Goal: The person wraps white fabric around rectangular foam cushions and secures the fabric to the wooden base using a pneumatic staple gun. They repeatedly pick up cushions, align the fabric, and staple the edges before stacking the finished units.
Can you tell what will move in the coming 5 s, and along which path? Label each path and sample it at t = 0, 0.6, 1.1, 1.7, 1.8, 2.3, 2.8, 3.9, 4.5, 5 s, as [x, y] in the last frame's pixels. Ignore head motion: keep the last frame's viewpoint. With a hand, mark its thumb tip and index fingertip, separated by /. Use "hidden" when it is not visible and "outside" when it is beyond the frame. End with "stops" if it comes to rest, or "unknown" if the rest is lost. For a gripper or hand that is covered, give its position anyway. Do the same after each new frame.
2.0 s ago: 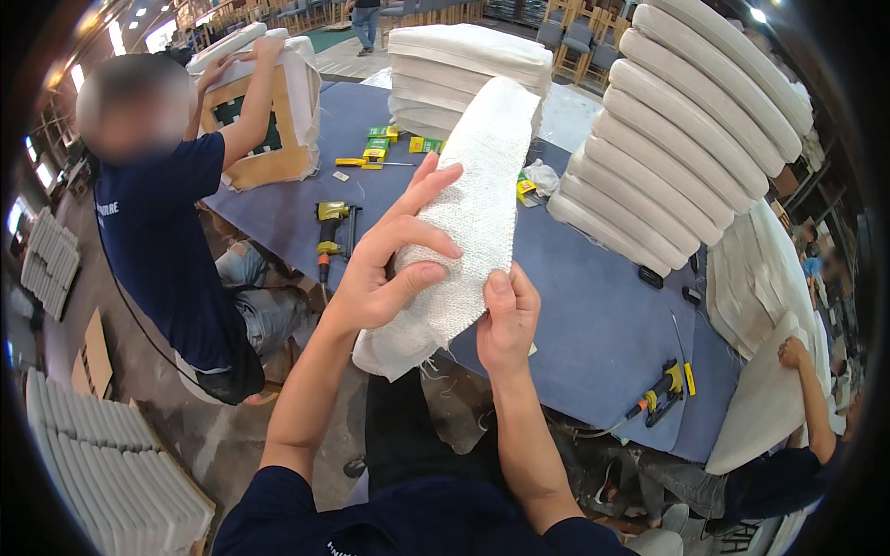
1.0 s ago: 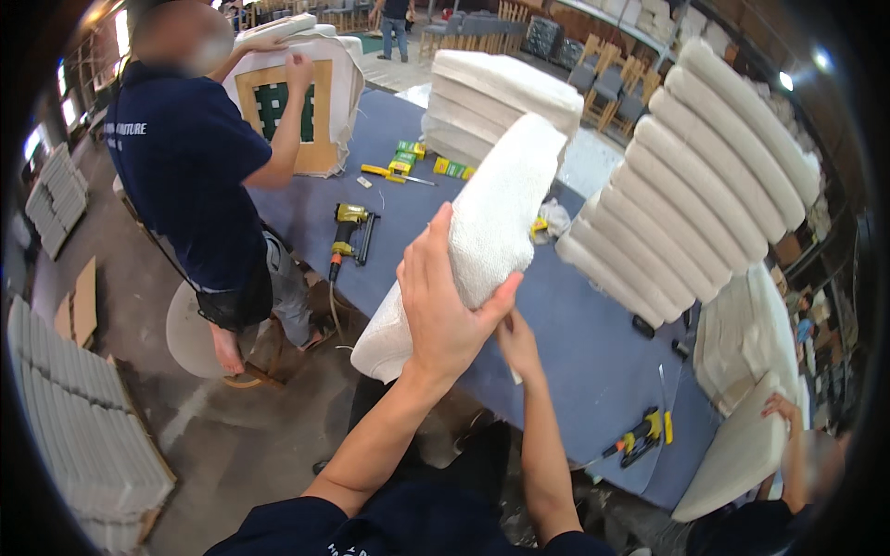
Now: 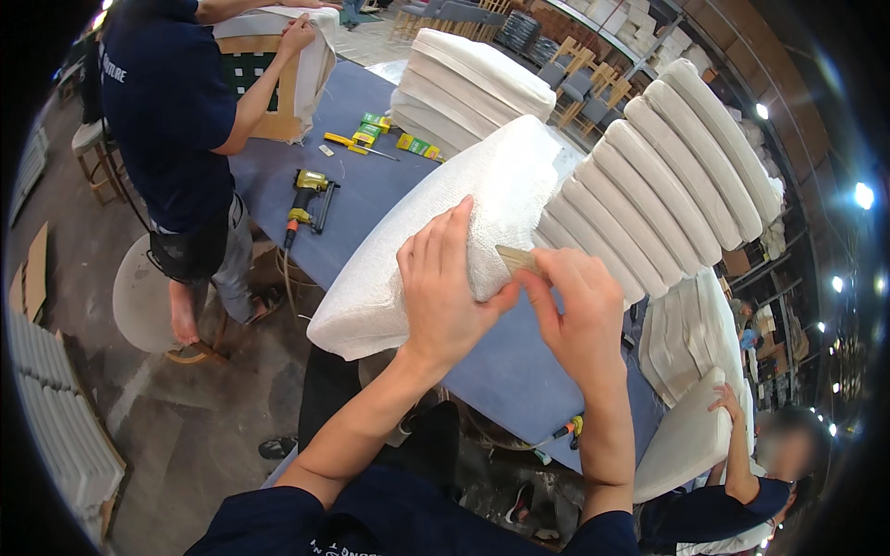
white fabric-covered seat cushion with wooden base: [438, 236] [414, 191] [412, 176] [385, 183] [404, 182] [400, 178] [361, 178] hidden [472, 323] [448, 314]
yellow and black pneumatic staple gun: [572, 430] [572, 430] [606, 421] [612, 338] [624, 326] [573, 252] [445, 216] hidden [539, 376] [539, 376]
small strip of staples: [516, 259] [527, 328] [507, 360] stops
left hand: [509, 283]/[467, 199] [451, 199]/[440, 148] [422, 170]/[414, 130] [387, 167]/[379, 127] [406, 169]/[399, 127] [387, 182]/[399, 135] [327, 161]/[320, 120] [586, 289]/[575, 276] [455, 398]/[436, 397] [270, 303]/[261, 329]
right hand: [525, 278]/[533, 261] [525, 325]/[527, 326] [580, 426]/[604, 421] [605, 345]/[607, 338] [598, 320]/[599, 312] [467, 271]/[473, 220] [406, 253]/[415, 203] [697, 253]/[690, 245] [542, 416]/[536, 422] [475, 398]/[467, 408]

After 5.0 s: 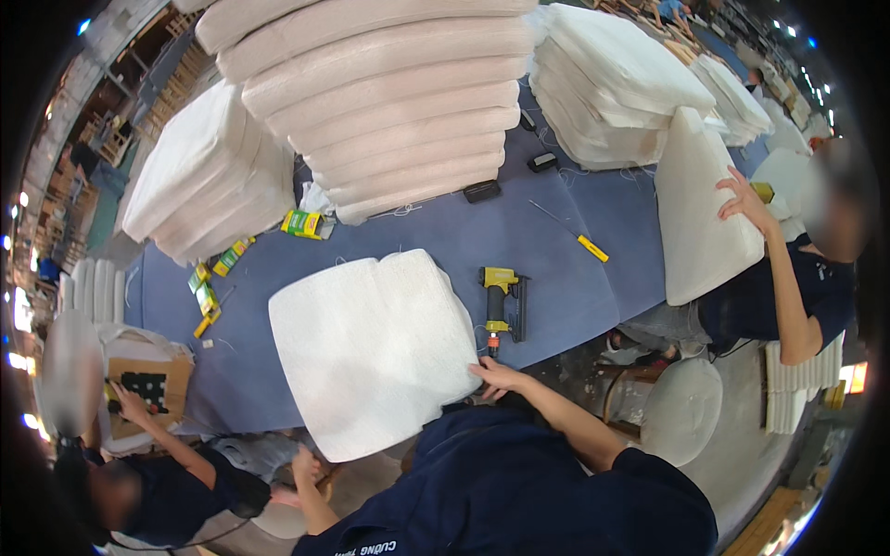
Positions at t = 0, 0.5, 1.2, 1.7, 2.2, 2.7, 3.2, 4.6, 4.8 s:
white fabric-covered seat cushion with wooden base: [373, 352] [360, 318] [365, 324] [342, 284] [361, 258] [387, 247] [374, 218] [366, 225] [364, 227]
yellow and black pneumatic staple gun: [502, 302] [502, 302] [502, 302] [502, 302] [502, 302] [502, 302] [502, 302] [532, 227] [508, 203]
left hand: [301, 441]/[316, 457] [426, 436]/[429, 434] [280, 347]/[273, 350] [197, 360]/[200, 348] [370, 227]/[354, 192] [448, 250]/[445, 152] [438, 201]/[458, 134] [452, 171]/[464, 112] [446, 174]/[467, 114]
right hand: [468, 366]/[478, 361] [474, 253]/[478, 238] [448, 385]/[456, 369] [525, 232]/[504, 214] [509, 227]/[486, 230] [489, 226]/[469, 263] [475, 190]/[463, 217] [512, 249]/[523, 219] [480, 229]/[493, 199]

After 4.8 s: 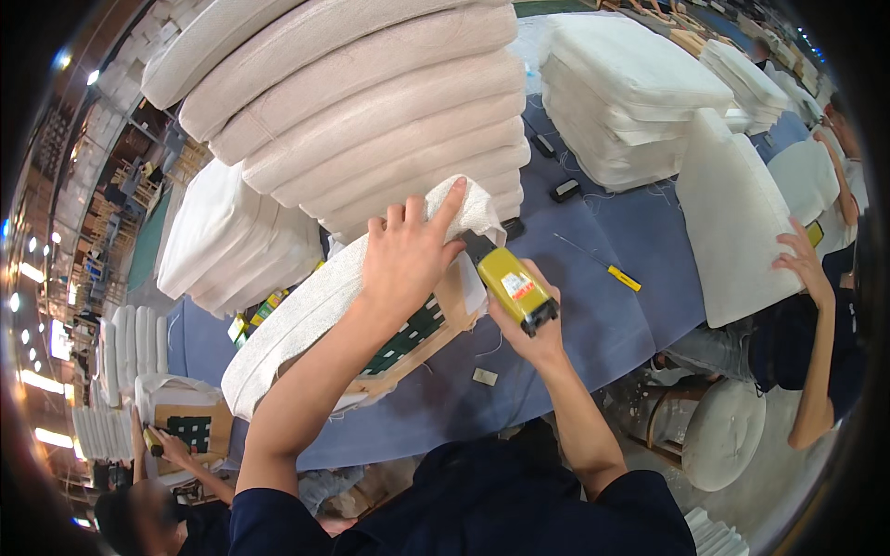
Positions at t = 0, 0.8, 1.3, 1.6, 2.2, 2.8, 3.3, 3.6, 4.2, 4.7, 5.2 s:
white fabric-covered seat cushion with wooden base: [375, 309] [356, 312] [365, 298] [367, 300] [359, 314] [352, 306] [350, 307] [346, 308] [340, 309] [346, 317] [336, 316]
yellow and black pneumatic staple gun: [512, 285] [447, 326] [488, 309] [482, 295] [428, 337] [437, 330] [428, 323] [410, 343] [418, 334] [396, 338] [375, 354]
left hand: [453, 246]/[464, 181] [407, 219]/[408, 184] [410, 256]/[425, 192] [411, 266]/[431, 198] [379, 256]/[400, 197] [374, 277]/[381, 215] [365, 289]/[383, 213] [356, 289]/[381, 216] [347, 288]/[349, 234] [342, 308]/[355, 238] [321, 295]/[319, 248]
right hand: [492, 303]/[504, 269] [433, 337]/[436, 317] [455, 317]/[461, 294] [452, 307]/[455, 286] [412, 345]/[416, 325] [410, 343]/[413, 322] [400, 331]/[405, 315] [384, 350]/[388, 332] [386, 353]/[391, 330] [373, 355]/[380, 336] [358, 367]/[362, 349]

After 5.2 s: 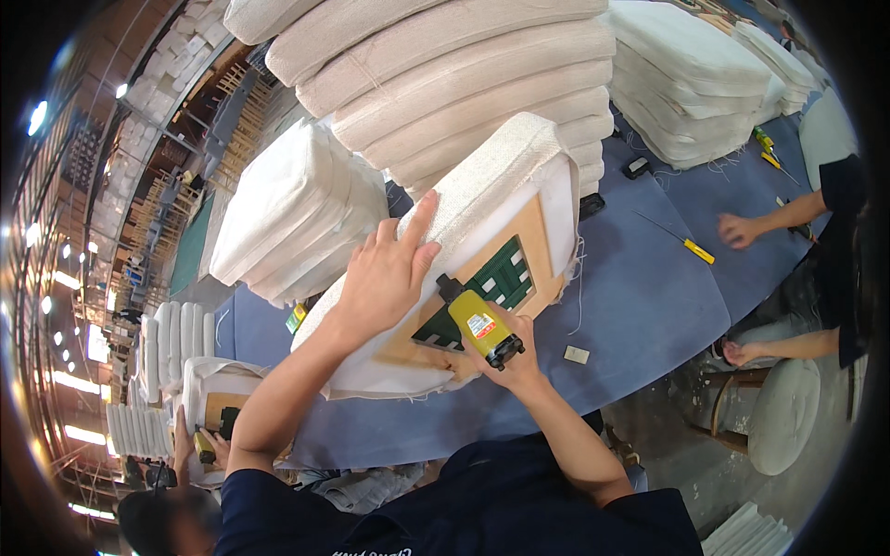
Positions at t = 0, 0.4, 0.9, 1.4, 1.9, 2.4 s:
yellow and black pneumatic staple gun: [478, 322] [512, 306] [481, 323] [464, 337] [467, 324] [445, 367]
left hand: [432, 247]/[428, 197] [438, 273]/[448, 206] [431, 289]/[449, 207] [404, 266]/[401, 223] [403, 299]/[414, 235] [362, 289]/[365, 234]
right hand: [466, 334]/[470, 313] [487, 326]/[491, 296] [464, 334]/[471, 312] [451, 346]/[455, 328] [450, 341]/[454, 320] [434, 380]/[436, 349]

